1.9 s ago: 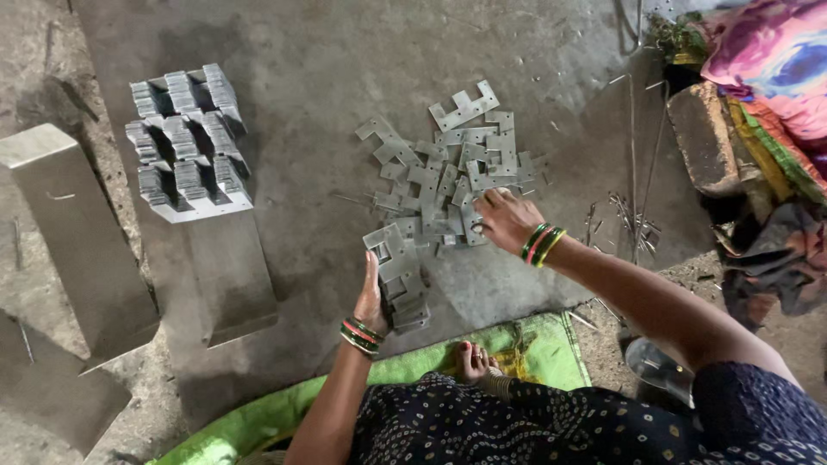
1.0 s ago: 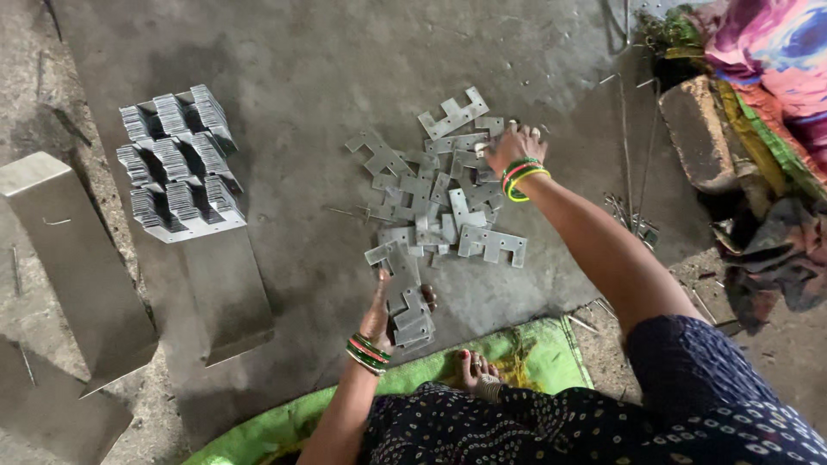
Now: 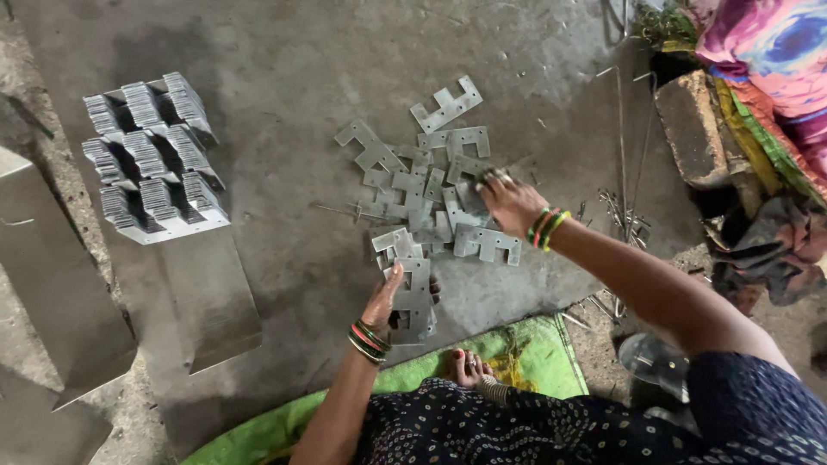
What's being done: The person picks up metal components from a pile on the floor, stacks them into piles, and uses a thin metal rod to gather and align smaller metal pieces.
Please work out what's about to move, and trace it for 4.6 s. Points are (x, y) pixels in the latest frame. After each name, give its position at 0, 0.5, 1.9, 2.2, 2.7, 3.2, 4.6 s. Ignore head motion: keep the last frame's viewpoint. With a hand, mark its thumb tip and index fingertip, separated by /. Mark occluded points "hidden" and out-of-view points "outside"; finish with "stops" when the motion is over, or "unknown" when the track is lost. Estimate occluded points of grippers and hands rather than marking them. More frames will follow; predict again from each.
stack of notched metal plates: (408, 289) (408, 277) (406, 275) (410, 270) (405, 277) (397, 283) (375, 281)
left hand: (396, 264)/(415, 264) (388, 265)/(402, 259) (381, 261)/(418, 258) (377, 255)/(388, 250) (381, 265)/(403, 261) (370, 272)/(386, 266) (359, 279)/(383, 274)
right hand: (500, 207)/(481, 183) (469, 206)/(469, 179) (515, 205)/(521, 176) (491, 227)/(485, 224) (498, 234)/(491, 225) (453, 230)/(472, 194) (450, 227)/(441, 207)

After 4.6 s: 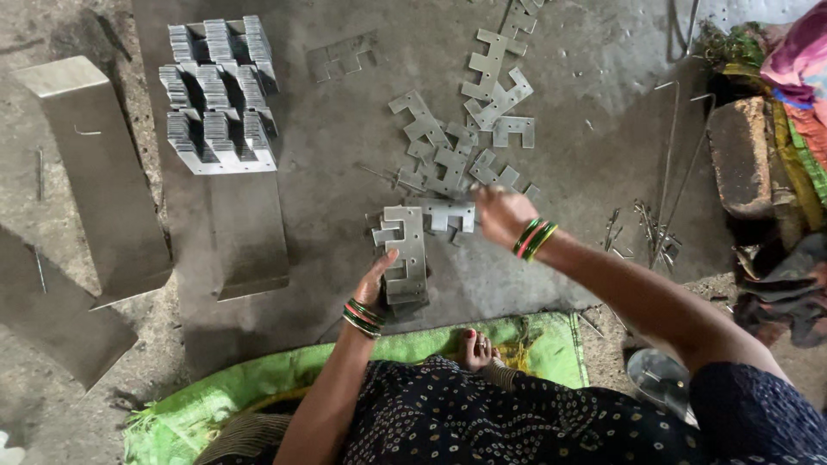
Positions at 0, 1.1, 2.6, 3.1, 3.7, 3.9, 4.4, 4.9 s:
stack of notched metal plates: (404, 257) (389, 259) (378, 269) (384, 269) (395, 269) (391, 268) (404, 261) (418, 250)
E-shaped metal plate: (501, 177) (501, 177) (501, 177) (501, 177) (494, 164) (500, 175) (482, 182) (450, 231)
left hand: (390, 252)/(412, 253) (346, 247)/(382, 239) (334, 261)/(390, 248) (348, 256)/(386, 247) (362, 258)/(394, 257) (364, 262)/(389, 260) (369, 245)/(407, 243) (424, 248)/(442, 244)
right hand: (486, 219)/(480, 198) (447, 242)/(445, 233) (444, 244)/(453, 204) (456, 216)/(454, 201) (507, 183)/(506, 159) (508, 194)/(515, 176) (499, 203)/(500, 189) (452, 269)/(446, 215)

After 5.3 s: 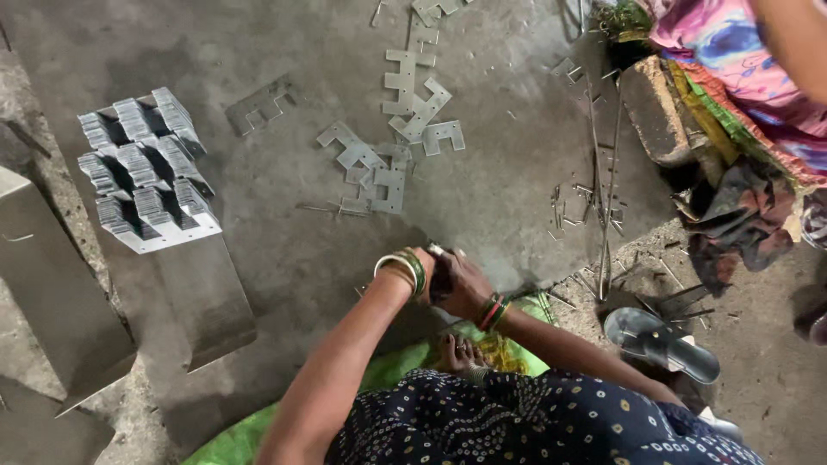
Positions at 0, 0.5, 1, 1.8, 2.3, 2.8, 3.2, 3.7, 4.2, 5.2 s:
stack of notched metal plates: (435, 276) (410, 273) (415, 278) (428, 274) (412, 279) (410, 278) (410, 279) (407, 276) (424, 282) (372, 271)
E-shaped metal plate: hidden hidden hidden hidden hidden hidden hidden (344, 295) (220, 304) outside
left hand: (424, 303)/(418, 277) (364, 267)/(354, 248) (360, 262)/(369, 237) (407, 294)/(413, 264) (386, 301)/(382, 305) (391, 303)/(382, 304) (392, 309)/(389, 312) (335, 286)/(325, 280) (177, 297)/(162, 300) outside
right hand: (426, 297)/(434, 246) (427, 285)/(430, 250) (428, 294)/(442, 241) (438, 294)/(437, 251) (436, 293)/(432, 249) (431, 296)/(432, 247) (432, 296)/(433, 247) (429, 292)/(430, 244) (451, 275)/(447, 252) (375, 247)/(372, 227)

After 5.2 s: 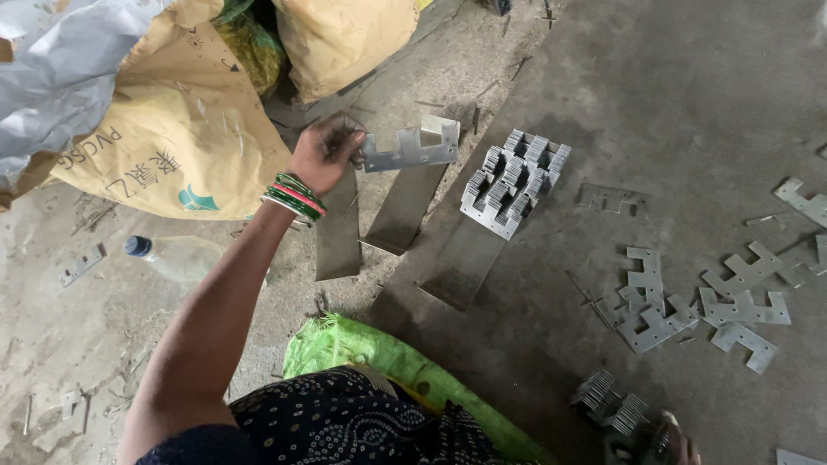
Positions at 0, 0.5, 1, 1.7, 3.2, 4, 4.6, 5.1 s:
stack of notched metal plates: (615, 407) (629, 406) (643, 404) (641, 427) (513, 244) stops
stack of notched metal plates: hidden hidden hidden hidden hidden hidden (704, 346) (686, 336)
pair of long hooked metal rods: hidden hidden hidden outside outside (765, 312) outside outside
E-shaped metal plate: (410, 149) (380, 112) hidden hidden hidden hidden hidden hidden
left hand: (361, 138)/(360, 139) (308, 112)/(301, 94) (478, 225)/(481, 203) (608, 417)/(635, 402) (490, 269)/(535, 214) (552, 314)/(590, 258) (663, 387)/(676, 346) (669, 360)/(670, 334)

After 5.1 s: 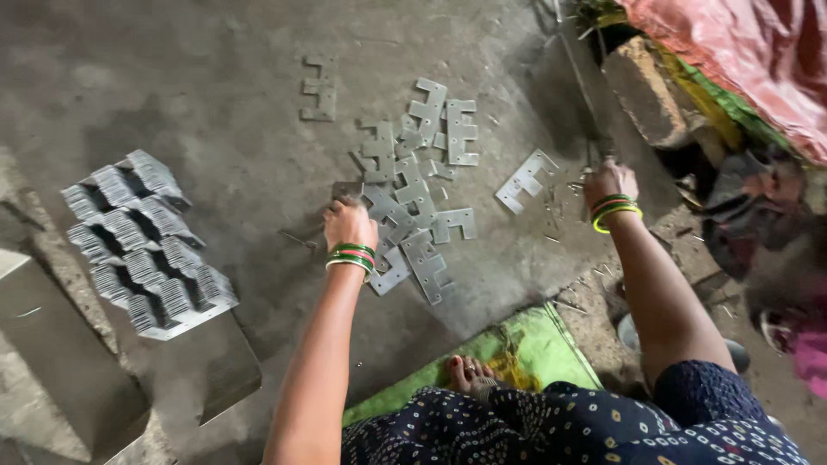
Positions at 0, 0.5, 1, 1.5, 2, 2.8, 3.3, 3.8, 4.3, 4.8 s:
stack of notched metal plates: (348, 198) (357, 229) (360, 236) (357, 252) (339, 269) (319, 292) (338, 293) (364, 307) (337, 320) (341, 313)
pair of long hooked metal rods: (588, 90) (595, 143) stops
left hand: (362, 220)/(343, 206) (344, 221)/(342, 212) (366, 234)/(355, 218) (333, 216)/(370, 222) (319, 244)/(335, 239) (277, 280)/(317, 266) (332, 274)/(334, 266) (325, 285)/(361, 286) (302, 307)/(313, 294) (303, 302)/(325, 285)
right hand: (589, 171)/(601, 166) (583, 162)/(592, 156) (459, 145)/(484, 129) (405, 190)/(416, 153) (406, 208)/(394, 187) (367, 230)/(360, 212) (426, 255)/(431, 226) (363, 243)/(362, 212) (361, 244)/(354, 216) (406, 252)/(387, 240)

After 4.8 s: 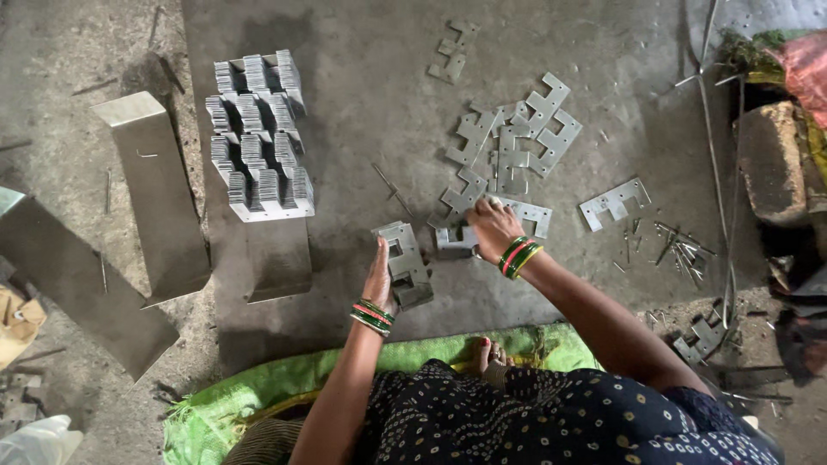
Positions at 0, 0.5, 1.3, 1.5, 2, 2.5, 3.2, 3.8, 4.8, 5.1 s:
stack of notched metal plates: (406, 265) (418, 268) (444, 267) (440, 272) (441, 259) (421, 268) (421, 247) (420, 259) (398, 257) (402, 253)
E-shaped metal plate: (614, 203) (614, 203) (614, 203) (610, 200) (541, 208) hidden hidden hidden hidden hidden
E-shaped metal plate: (455, 240) (433, 263) hidden hidden hidden hidden hidden hidden hidden hidden
E-shaped metal plate: hidden hidden hidden hidden hidden hidden (487, 129) (487, 129) (469, 150) (470, 150)
left hand: (379, 241)/(397, 236) (380, 242)/(410, 242) (411, 237)/(431, 242) (411, 237)/(448, 247) (418, 231)/(441, 235) (405, 244)/(422, 245) (402, 230)/(413, 225) (380, 233)/(405, 231) (358, 241)/(390, 237) (372, 234)/(407, 232)
right hand: (483, 235)/(470, 217) (453, 267)/(452, 235) (572, 221)/(559, 204) (627, 207)/(607, 182) (559, 229)/(557, 213) (473, 153)/(449, 133) (507, 170)/(535, 133) (529, 107)/(566, 98) (491, 151)/(473, 118) (497, 165)/(475, 130)

